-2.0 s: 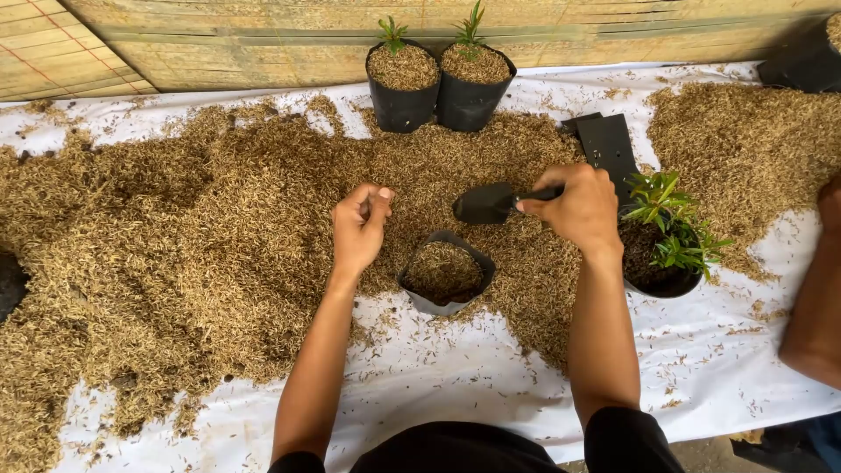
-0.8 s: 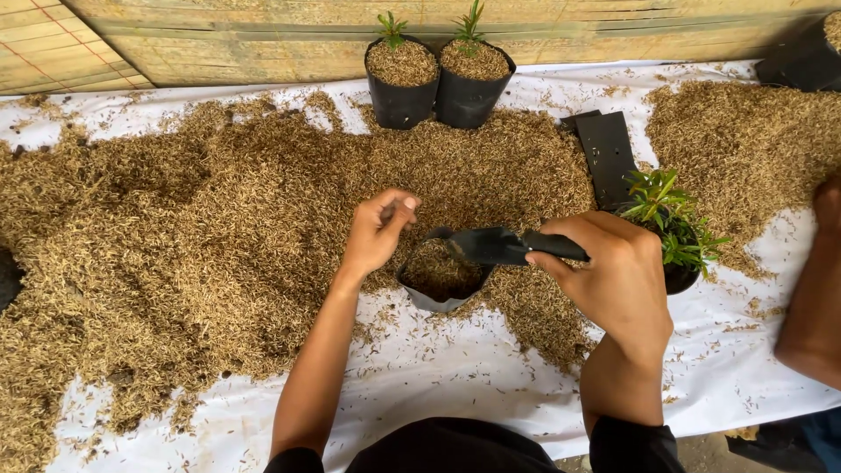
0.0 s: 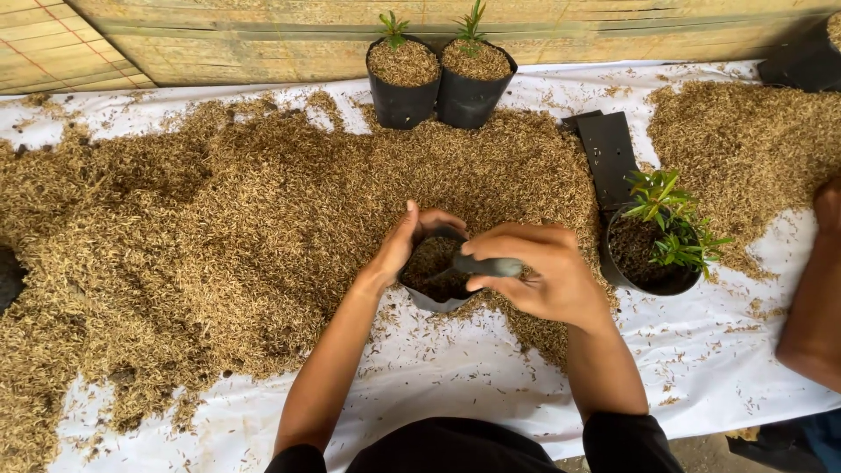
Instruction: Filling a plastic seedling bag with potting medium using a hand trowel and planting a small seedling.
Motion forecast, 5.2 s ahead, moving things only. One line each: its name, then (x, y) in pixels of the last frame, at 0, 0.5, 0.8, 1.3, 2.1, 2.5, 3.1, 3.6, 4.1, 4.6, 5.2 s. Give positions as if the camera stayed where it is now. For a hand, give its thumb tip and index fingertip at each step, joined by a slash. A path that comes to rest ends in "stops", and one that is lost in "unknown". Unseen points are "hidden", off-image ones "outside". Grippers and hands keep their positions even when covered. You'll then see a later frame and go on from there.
black hand trowel: (476, 267) (455, 267) (460, 261) (471, 252) (471, 263) (466, 259) (486, 254) (486, 259) (486, 275) (475, 292) (451, 275)
right hand: (471, 277)/(467, 263) (457, 277)/(444, 267) (463, 271)/(449, 262) (470, 263)/(467, 255) (469, 276)/(465, 271) (468, 271)/(458, 266) (498, 258)/(467, 252) (502, 266)/(467, 257) (501, 281)/(469, 274) (491, 294)/(456, 290) (471, 275)/(436, 269)

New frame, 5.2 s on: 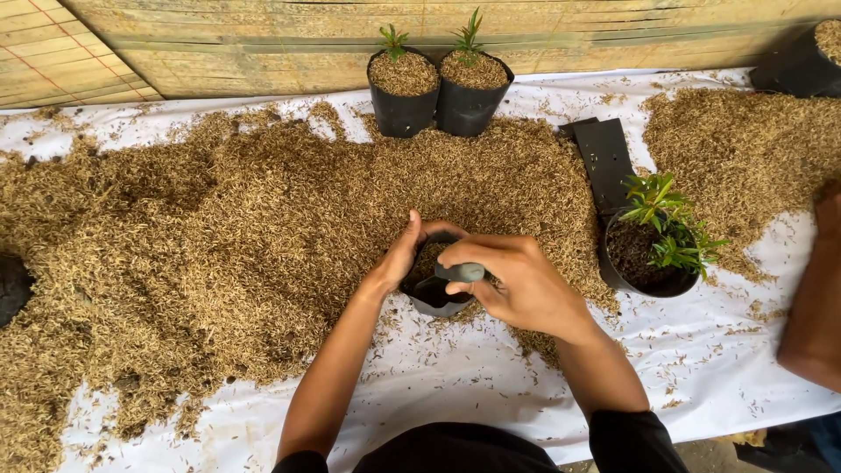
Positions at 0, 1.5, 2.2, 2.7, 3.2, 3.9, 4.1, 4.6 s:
black hand trowel: (452, 276) (489, 278) (498, 204) (465, 217) (466, 211) (507, 274) (498, 276) (550, 230)
left hand: (408, 208)/(468, 233) (406, 209)/(474, 236) (400, 234)/(395, 221) (390, 259)/(387, 224) (394, 221)/(393, 214) (412, 207)/(463, 235) (410, 209)/(468, 238) (402, 203)/(420, 211)
right hand: (472, 277)/(437, 270) (514, 283)/(478, 276) (503, 202)/(519, 191) (484, 221)/(479, 213) (492, 222)/(484, 210) (538, 285)/(531, 271) (532, 284)/(526, 276) (584, 235)/(586, 228)

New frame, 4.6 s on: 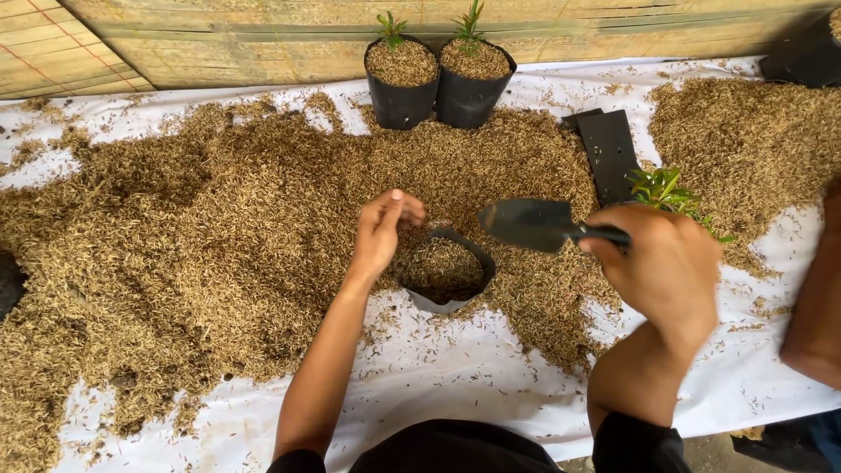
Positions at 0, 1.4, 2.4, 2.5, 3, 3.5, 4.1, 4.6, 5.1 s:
black hand trowel: (552, 227) (521, 230) (480, 187) (463, 186) (479, 183) (498, 194) (465, 191) (517, 188) (454, 180)
left hand: (400, 199)/(419, 206) (401, 194)/(423, 206) (369, 184)/(394, 196) (372, 184)/(396, 197) (362, 182)/(389, 189) stops
right hand: (587, 234)/(590, 226) (558, 230)/(551, 218) (507, 192)/(508, 182) (488, 194)/(483, 187) (506, 191)/(499, 181) (532, 197)/(531, 190) (494, 199)/(489, 190) (559, 199)/(555, 185) (477, 188)/(476, 179)

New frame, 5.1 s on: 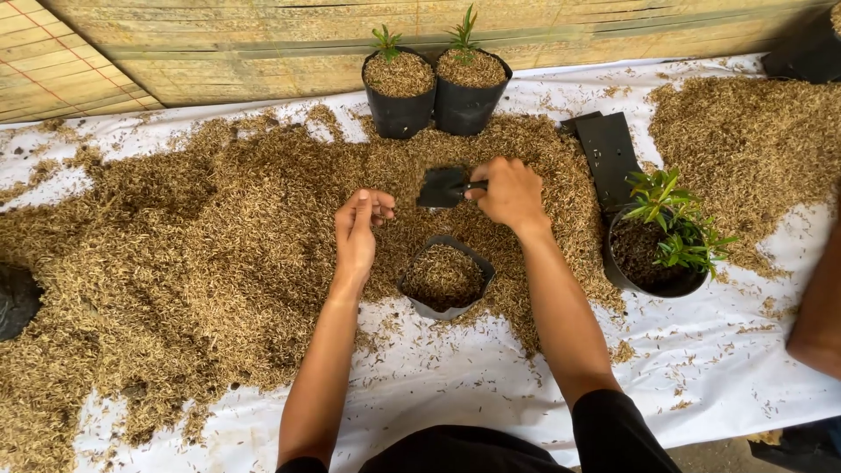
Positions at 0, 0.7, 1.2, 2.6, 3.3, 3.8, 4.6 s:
black hand trowel: (452, 188) (528, 221) (475, 259) (489, 275) (467, 271) (488, 264) (486, 264)
left hand: (360, 192)/(390, 204) (393, 203)/(425, 213) (400, 211)/(456, 226) (414, 274)/(417, 298) (429, 278)/(437, 280) (425, 263)/(425, 290) (421, 265)/(430, 287)
right hand: (475, 195)/(474, 187) (562, 230)/(574, 219) (490, 266)/(480, 248) (532, 260)/(500, 279) (480, 247)/(457, 284) (517, 245)/(483, 277) (503, 239)/(477, 275)

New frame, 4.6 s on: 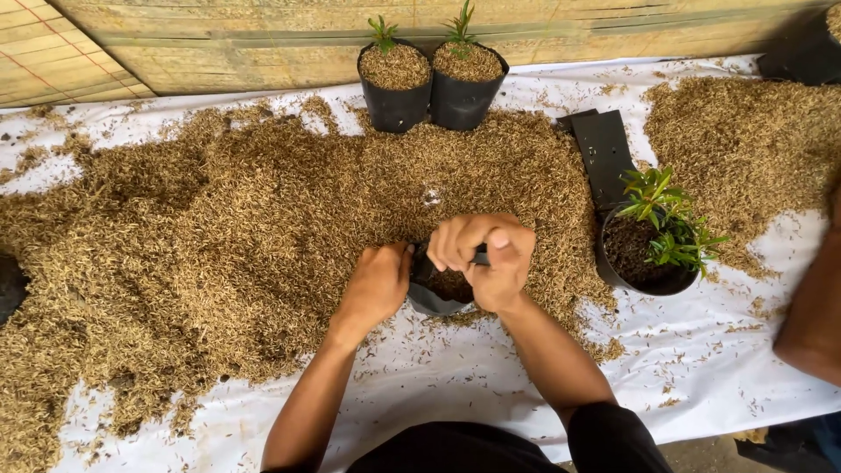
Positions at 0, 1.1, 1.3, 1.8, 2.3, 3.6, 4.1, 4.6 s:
black hand trowel: (476, 258) (453, 250) (451, 248) (458, 282) (503, 243) (418, 202) (497, 250) (491, 263)
left hand: (412, 258)/(421, 282) (440, 236)/(450, 252) (442, 238)/(454, 248) (431, 318)/(438, 227) (445, 324)/(431, 238) (360, 228)/(359, 211) (372, 244)/(424, 225) (428, 257)/(434, 238)
right hand: (493, 232)/(466, 268) (515, 246)/(493, 288) (501, 228)/(485, 274) (494, 247)/(480, 290) (621, 231)/(564, 255) (437, 211)/(428, 203) (523, 255)/(519, 250) (514, 273)/(516, 270)

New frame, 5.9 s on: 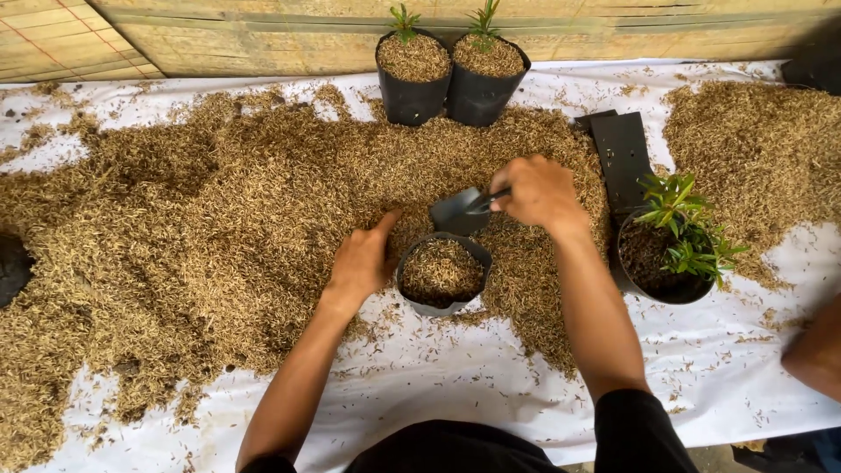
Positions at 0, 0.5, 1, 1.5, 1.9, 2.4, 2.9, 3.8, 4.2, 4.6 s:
black hand trowel: (470, 209) (445, 198) (492, 216) (520, 256) (510, 255) (505, 260) (464, 287) (472, 251) (507, 251) (493, 261)
left hand: (387, 268)/(400, 219) (378, 232)/(384, 227) (366, 261)/(412, 234) (364, 258)/(423, 231) (381, 245)/(445, 226) (391, 232)/(468, 229) (391, 240)/(463, 234) (411, 225)/(476, 234) (416, 216)/(483, 238) (410, 217)/(474, 235)
right hand: (507, 206)/(494, 202) (461, 205)/(452, 196) (515, 222)/(505, 208) (543, 257)/(544, 237) (503, 271)/(512, 248) (497, 274)/(499, 262) (460, 297)/(458, 293) (475, 259)/(453, 255) (509, 261)/(501, 253) (495, 275)/(485, 264)

